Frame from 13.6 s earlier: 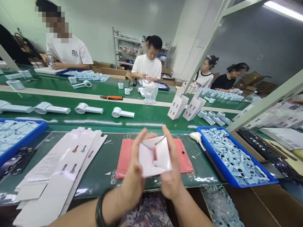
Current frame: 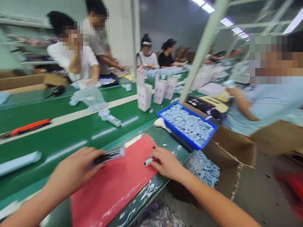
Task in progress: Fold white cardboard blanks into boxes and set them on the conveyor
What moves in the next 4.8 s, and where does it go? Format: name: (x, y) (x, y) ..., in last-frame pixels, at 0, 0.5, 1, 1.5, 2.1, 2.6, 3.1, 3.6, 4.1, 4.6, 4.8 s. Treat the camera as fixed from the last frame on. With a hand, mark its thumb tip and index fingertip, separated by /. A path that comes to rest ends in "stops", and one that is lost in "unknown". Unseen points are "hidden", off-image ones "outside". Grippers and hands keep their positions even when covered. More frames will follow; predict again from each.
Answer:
light blue magnifier body: hidden (103, 178) (113, 180) (119, 190) (99, 131) (97, 127) stops
light blue magnifier body: (19, 164) (19, 164) (19, 164) (19, 164) hidden hidden (14, 176) (111, 181) (110, 185) (115, 190) (116, 191)
small light blue cover with black lens: (149, 161) (119, 171) (123, 179) (123, 187) hidden hidden hidden hidden hidden hidden hidden
small light blue cover with black lens: hidden hidden hidden hidden hidden hidden (144, 159) (123, 169) (124, 178) (123, 187) (123, 188)
right hand: (148, 165)/(145, 164) (123, 173)/(125, 174) (124, 184)/(120, 171) (124, 193)/(118, 179) (162, 133)/(159, 129) (169, 118)/(167, 119) (147, 159)/(144, 160) (128, 170)/(126, 170) (125, 175)/(124, 176) (126, 190)/(118, 183) (125, 192)/(117, 182)

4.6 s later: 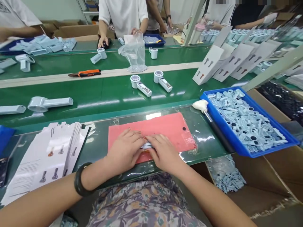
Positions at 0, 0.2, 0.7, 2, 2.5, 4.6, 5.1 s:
light blue magnifier body: (144, 144) (145, 146) (148, 146) (132, 82) stops
light blue magnifier body: (50, 103) (50, 103) (50, 103) hidden (143, 133) hidden (120, 88)
light blue magnifier body: (12, 110) (12, 110) (12, 110) hidden hidden hidden (26, 106)
small light blue cover with black lens: hidden hidden hidden (184, 118) (171, 129) hidden hidden
right hand: (149, 148)/(143, 139) (148, 149)/(143, 139) (150, 148)/(145, 135) (189, 122)/(184, 118) (171, 132)/(168, 129) (228, 112)/(221, 108) (189, 117)/(190, 119)

